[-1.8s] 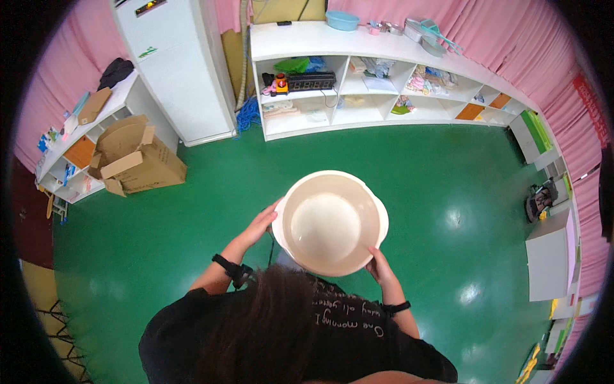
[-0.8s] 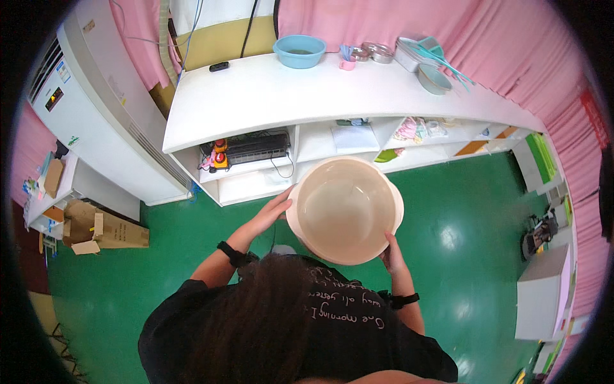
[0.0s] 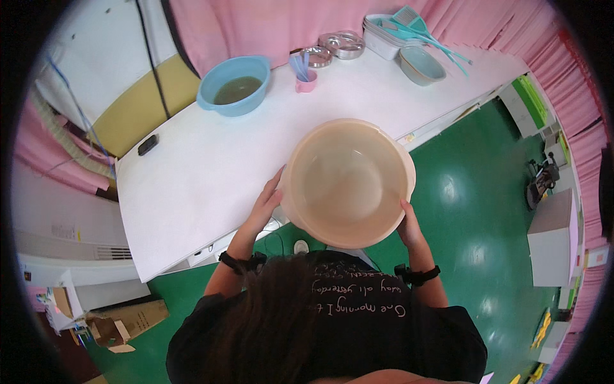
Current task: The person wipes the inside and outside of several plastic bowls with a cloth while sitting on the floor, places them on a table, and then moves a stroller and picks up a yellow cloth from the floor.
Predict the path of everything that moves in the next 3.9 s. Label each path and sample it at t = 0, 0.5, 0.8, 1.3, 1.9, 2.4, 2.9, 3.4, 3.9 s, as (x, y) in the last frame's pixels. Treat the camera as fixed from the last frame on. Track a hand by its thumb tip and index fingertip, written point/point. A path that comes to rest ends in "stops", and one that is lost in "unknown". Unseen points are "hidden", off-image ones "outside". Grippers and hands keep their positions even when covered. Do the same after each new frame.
stack of beige and blue plastic basins: (347, 183) (340, 168) (351, 140) (334, 96) (323, 103) (227, 161) (230, 160) (223, 158) (234, 140)
pink cup of spoons: (305, 78) (305, 78) (305, 78) (305, 78) (305, 78) (305, 78) (158, 184) (167, 155) (201, 125)
left hand: (281, 189)/(282, 168) (274, 164)/(281, 157) (278, 144)/(287, 148) (265, 103)/(275, 111) (251, 111)/(267, 114) (215, 146)/(225, 143) (209, 167)/(183, 163) (208, 142)/(184, 133) (228, 129)/(207, 114)
right hand: (402, 199)/(387, 193) (396, 180)/(380, 180) (397, 149)/(378, 157) (386, 110)/(376, 104) (373, 109)/(368, 99) (335, 128)/(334, 115) (349, 135)/(341, 123) (344, 132)/(332, 121) (346, 130)/(339, 117)

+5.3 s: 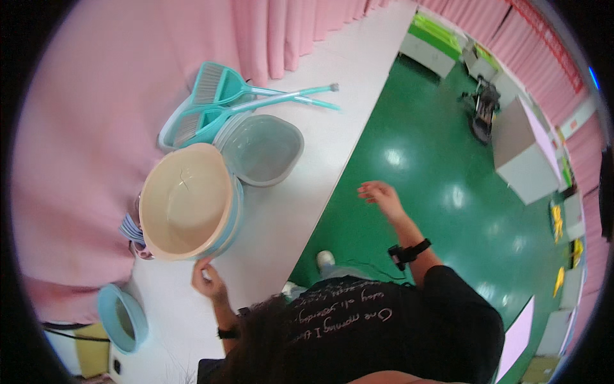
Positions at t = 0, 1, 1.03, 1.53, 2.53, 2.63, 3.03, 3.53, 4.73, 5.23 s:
left hand: (208, 262)/(211, 258) (367, 223)/(369, 222) (366, 224)/(368, 223) (381, 210)/(384, 211) (373, 213)/(367, 216) (367, 211)/(360, 216) (410, 204)/(398, 206) (402, 199)/(398, 197) (397, 217)/(392, 219) (380, 195)/(380, 196)
right hand: (370, 187)/(363, 185) (467, 242)/(464, 234) (470, 242)/(468, 232) (477, 232)/(478, 218) (481, 233)/(479, 246) (481, 231)/(479, 244) (482, 230)/(478, 240) (501, 217)/(495, 224) (497, 226)/(493, 228) (500, 245)/(495, 246)

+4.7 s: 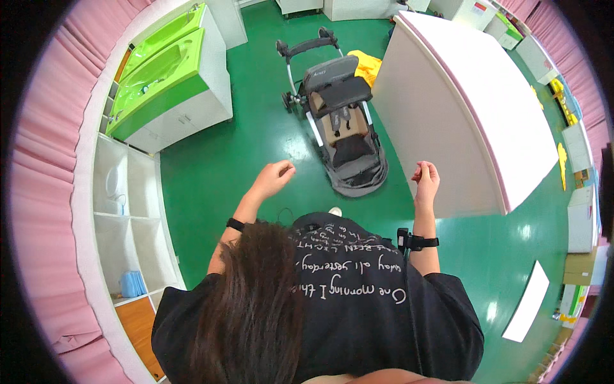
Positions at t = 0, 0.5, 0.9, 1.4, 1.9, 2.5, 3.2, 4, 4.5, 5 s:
gray stroller with beige seat: (338, 123) (338, 123) (322, 115) (330, 124) (330, 120) (345, 112) (381, 114) (364, 152) (381, 133) (372, 114)
left hand: (293, 170)/(289, 172) (282, 151)/(284, 152) (300, 159)/(299, 156) (314, 180)/(308, 169) (319, 172)/(312, 163) (309, 137)/(305, 136) (284, 85)/(278, 87) (315, 138)/(320, 139) (334, 159)/(345, 153) (341, 164)/(369, 148)
right hand: (421, 159)/(416, 162) (428, 180)/(422, 182) (427, 227)/(421, 227) (409, 262)/(405, 260) (404, 251)/(399, 251) (397, 249)/(392, 247) (420, 239)/(400, 229) (410, 205)/(427, 206) (413, 172)/(427, 188) (419, 194)/(443, 194)

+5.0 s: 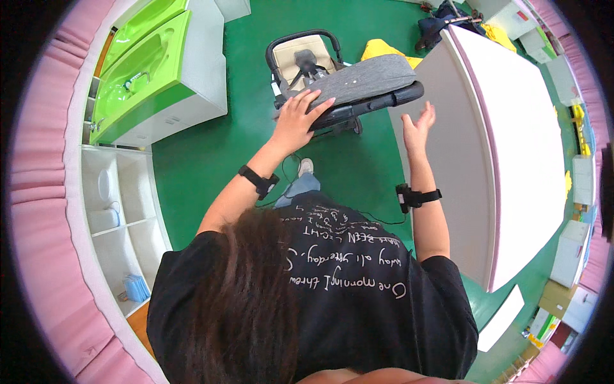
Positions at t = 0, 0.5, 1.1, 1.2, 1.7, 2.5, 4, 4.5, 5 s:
gray stroller with beige seat: (331, 86) (331, 88) (331, 83) (331, 81) (322, 76) (322, 68) (310, 63) (301, 63) (299, 60)
left hand: (308, 128)/(330, 101) (302, 133)/(325, 109) (298, 119)/(317, 91) (291, 117)/(308, 87) (267, 105)/(277, 73) (266, 90)/(276, 60) (250, 84)/(255, 57) (237, 68)/(242, 43) (235, 69)/(239, 42)
right hand: (401, 112)/(423, 99) (405, 113)/(411, 85) (402, 105)/(409, 74) (398, 106)/(404, 73) (383, 104)/(389, 67) (383, 92)/(389, 57) (378, 84)/(380, 50) (360, 71)/(366, 37) (360, 66)/(364, 31)

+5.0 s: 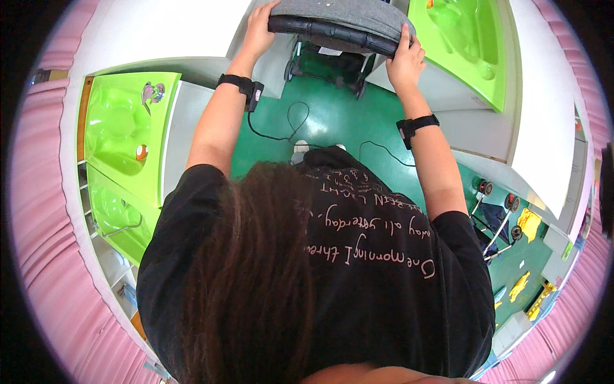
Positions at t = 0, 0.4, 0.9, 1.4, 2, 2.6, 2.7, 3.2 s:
gray stroller with beige seat: (336, 35) (340, 26) (378, 14) (378, 14) (378, 14) hidden hidden hidden
left hand: (268, 27)/(280, 2) (271, 24)/(281, 1) (277, 32)/(262, 10) (343, 90)/(346, 87) (428, 139)/(430, 138) (456, 170)/(454, 170) (456, 177)/(453, 176) (443, 191)/(439, 195)
right hand: (391, 57)/(404, 26) (391, 58)/(406, 27) (421, 136)/(435, 130) (392, 218)/(392, 216) (372, 242)/(374, 241) (382, 257)/(381, 256) (376, 256)/(374, 254) (393, 262)/(390, 260)

